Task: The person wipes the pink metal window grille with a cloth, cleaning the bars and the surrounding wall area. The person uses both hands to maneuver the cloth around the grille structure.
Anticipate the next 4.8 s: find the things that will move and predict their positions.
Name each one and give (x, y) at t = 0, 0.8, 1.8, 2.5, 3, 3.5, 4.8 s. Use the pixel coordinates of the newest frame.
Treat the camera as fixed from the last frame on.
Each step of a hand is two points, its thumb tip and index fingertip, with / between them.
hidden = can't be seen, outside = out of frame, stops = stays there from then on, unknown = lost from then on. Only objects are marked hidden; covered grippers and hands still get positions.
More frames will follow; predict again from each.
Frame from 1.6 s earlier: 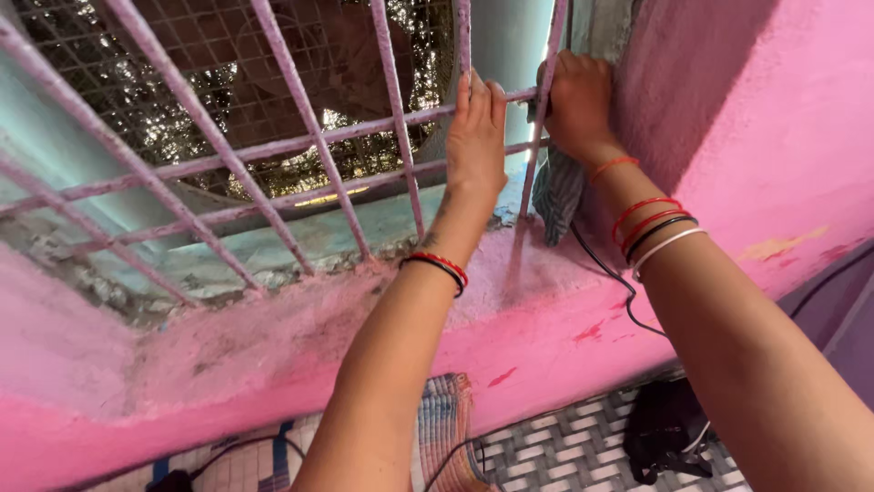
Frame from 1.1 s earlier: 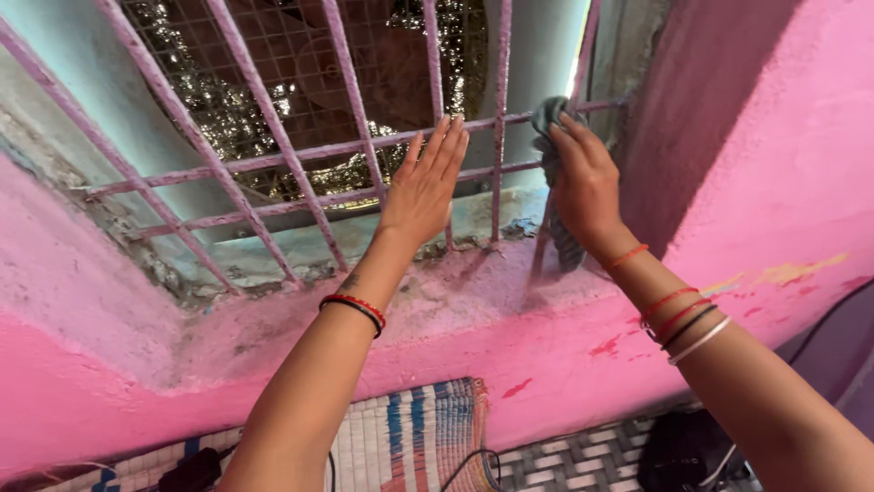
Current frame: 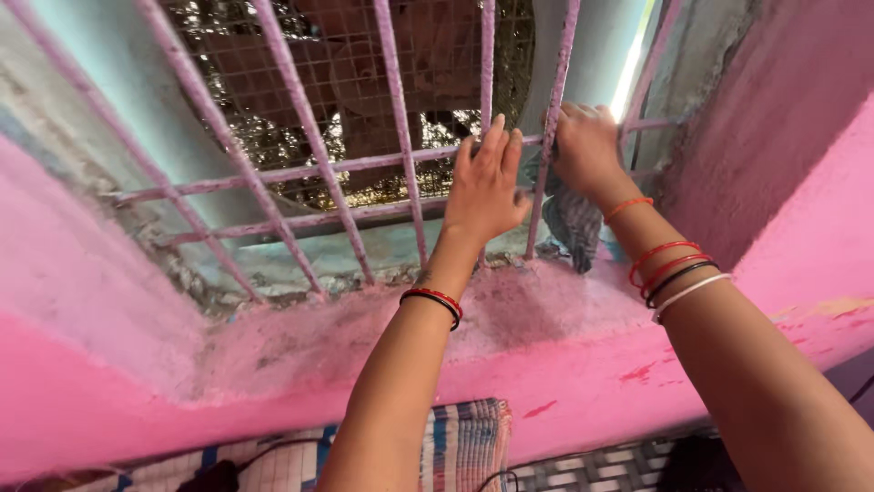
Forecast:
grey-blue striped cloth: (572, 219) (523, 275) (518, 162) (441, 231) (464, 229) (441, 180) (386, 238)
left hand: (524, 195)/(514, 132) (455, 183)/(457, 136) (452, 221)/(446, 150) (387, 201)/(363, 150) (391, 194)/(363, 146) (360, 261)/(358, 197) (335, 207)/(293, 161)
right hand: (556, 150)/(555, 128) (499, 172)/(499, 127) (527, 158)/(512, 134) (417, 172)/(419, 149) (421, 170)/(423, 157) (458, 201)/(434, 172) (359, 182)/(363, 169)

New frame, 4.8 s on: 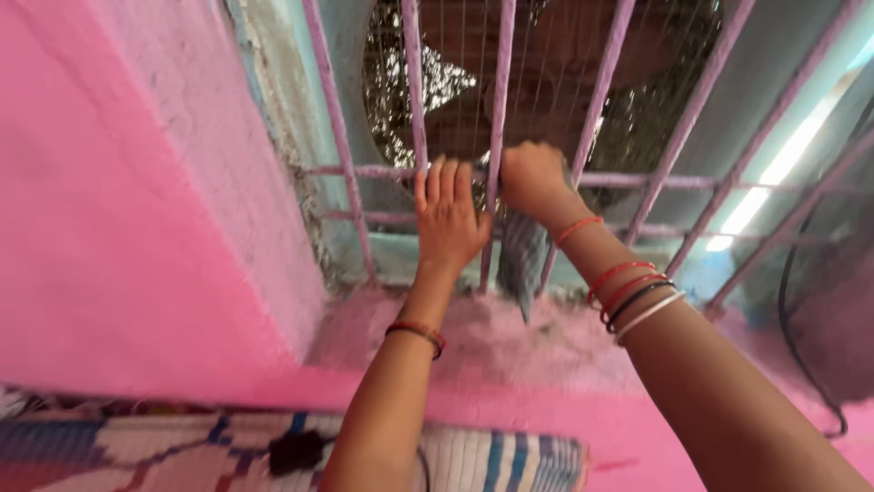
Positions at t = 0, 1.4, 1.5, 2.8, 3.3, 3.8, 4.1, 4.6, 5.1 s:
grey-blue striped cloth: (519, 246) (463, 231) (460, 229) (427, 216) (430, 220) (328, 193) (364, 183) (369, 175) (365, 62)
left hand: (486, 206)/(464, 157) (475, 193)/(469, 173) (472, 191)/(467, 176) (449, 159)/(413, 169) (442, 166)/(414, 154) (342, 184)/(297, 168) (369, 148)/(331, 139) (351, 116)/(352, 128) outside/(332, 34)
right hand: (508, 188)/(513, 177) (520, 206)/(525, 195) (514, 208)/(524, 192) (467, 163)/(495, 156) (462, 214)/(504, 153) (424, 240)/(441, 191) (385, 194)/(422, 138) (394, 184)/(404, 150) (409, 61)/(422, 81)

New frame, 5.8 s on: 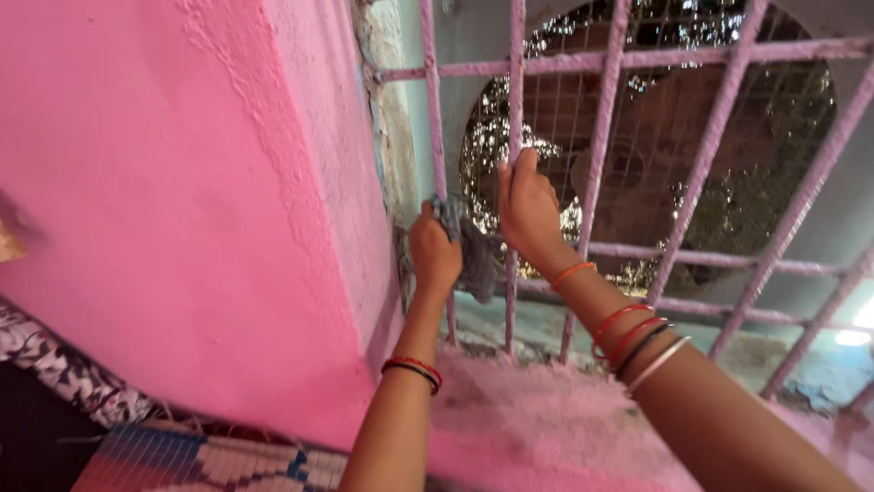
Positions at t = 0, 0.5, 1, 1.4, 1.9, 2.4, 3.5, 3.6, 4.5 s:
grey-blue striped cloth: (464, 243) (543, 150) (550, 158) (532, 223) (628, 136) (617, 173) (600, 248) (597, 252) (671, 202)
left hand: (450, 215)/(435, 199) (538, 83)/(502, 109) (545, 115)/(527, 131) (519, 210)/(505, 194) (621, 103)/(591, 107) (605, 147)/(594, 136) (602, 220)/(581, 212) (600, 217)/(583, 226) (670, 209)/(644, 190)
right hand: (502, 163)/(518, 167) (585, 148)/(605, 138) (592, 157)/(598, 177) (576, 166)/(597, 167) (693, 127)/(718, 124) (677, 154)/(683, 166) (685, 159)/(690, 170) (686, 160)/(691, 171) (719, 253)/(723, 241)

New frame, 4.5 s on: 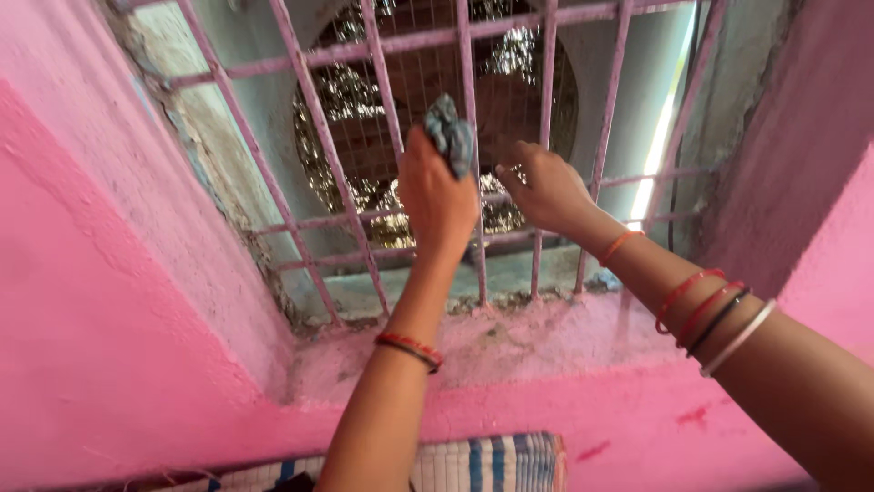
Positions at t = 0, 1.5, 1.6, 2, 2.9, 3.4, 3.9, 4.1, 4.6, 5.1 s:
grey-blue striped cloth: (452, 141) (481, 184) (472, 183) (570, 119) (531, 174) (547, 58) (578, 137) (628, 34) (587, 158) (588, 97)
left hand: (452, 146)/(430, 135) (483, 186)/(476, 178) (466, 181)/(455, 172) (544, 118)/(572, 128) (473, 78)/(475, 103) (479, 96)/(483, 122) (470, 73)/(458, 94) (539, 55)/(515, 68) (544, 61)/(546, 88) (534, 73)/(536, 98)
right hand: (501, 174)/(506, 164) (527, 96)/(528, 109) (532, 119)/(536, 117) (573, 137)/(579, 114) (527, 176)/(543, 164) (539, 50)/(550, 66) (576, 130)/(582, 124) (622, 24)/(642, 26) (579, 162)/(595, 167) (587, 94)/(585, 92)

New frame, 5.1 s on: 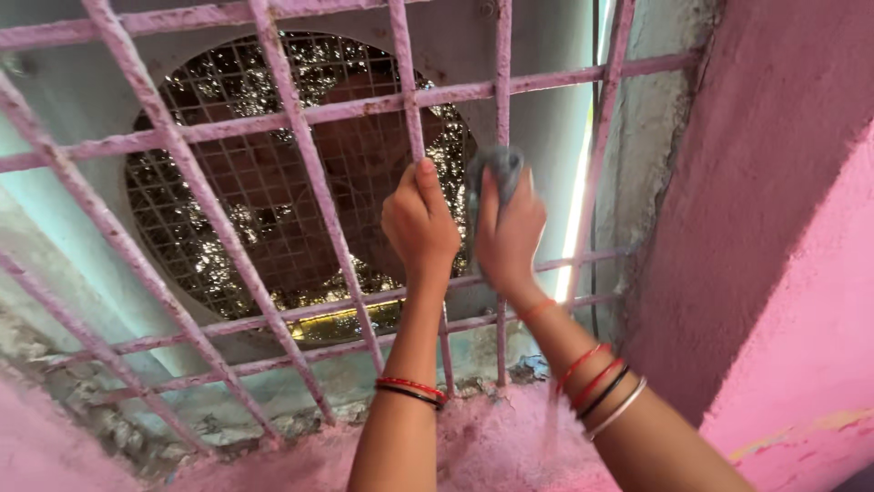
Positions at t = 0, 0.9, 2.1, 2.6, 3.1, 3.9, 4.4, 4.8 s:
grey-blue striped cloth: (494, 178) (597, 105) (566, 226) (571, 131) (623, 186) (496, 229) (499, 122) (500, 222)
left hand: (425, 157)/(437, 177) (514, 131)/(512, 159) (498, 139)/(502, 170) (490, 140)/(495, 170) (515, 165)/(494, 166) (427, 145)/(423, 151) (432, 156)/(435, 174) (433, 130)/(437, 147)
right hand: (492, 176)/(491, 171) (589, 105)/(601, 112) (559, 233)/(580, 227) (564, 127)/(579, 138) (607, 180)/(643, 164) (486, 240)/(509, 220) (487, 117)/(489, 113) (492, 231)/(510, 222)

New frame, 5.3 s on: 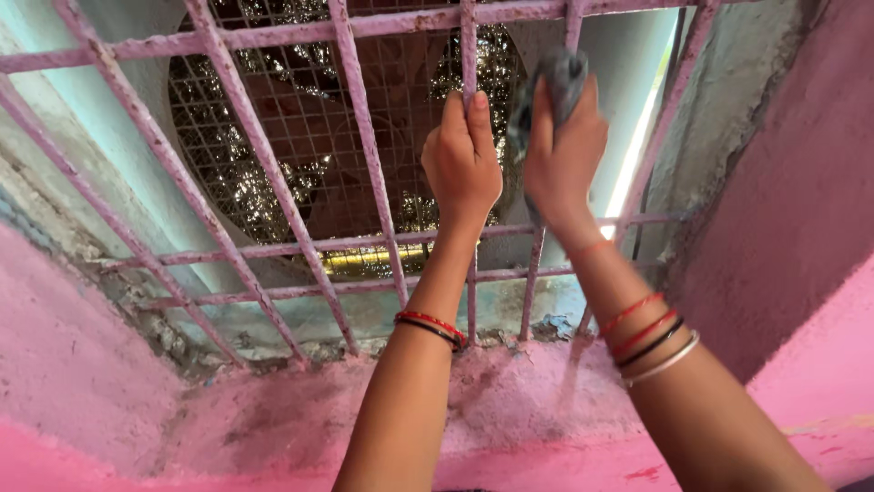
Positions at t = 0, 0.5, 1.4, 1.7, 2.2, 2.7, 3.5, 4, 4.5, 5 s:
grey-blue striped cloth: (553, 89) (552, 186) (453, 205) (441, 77) (457, 173) (431, 129) (369, 198) (347, 120) (401, 184) (261, 75)
left hand: (478, 94)/(478, 115) (487, 106)/(483, 116) (379, 123)/(369, 152) (379, 122)/(372, 151) (380, 127)/(375, 145) (348, 188)/(311, 167) (276, 134)/(286, 151) (271, 143)/(284, 158) (279, 146)/(286, 160) (175, 121)/(183, 130)
right hand: (545, 87)/(559, 86) (545, 191)/(572, 175) (454, 217)/(474, 213) (449, 68)/(474, 74) (457, 175)/(476, 175) (401, 156)/(465, 121) (370, 200)/(389, 196) (350, 120)/(367, 119) (389, 197)/(413, 184) (248, 78)/(295, 68)

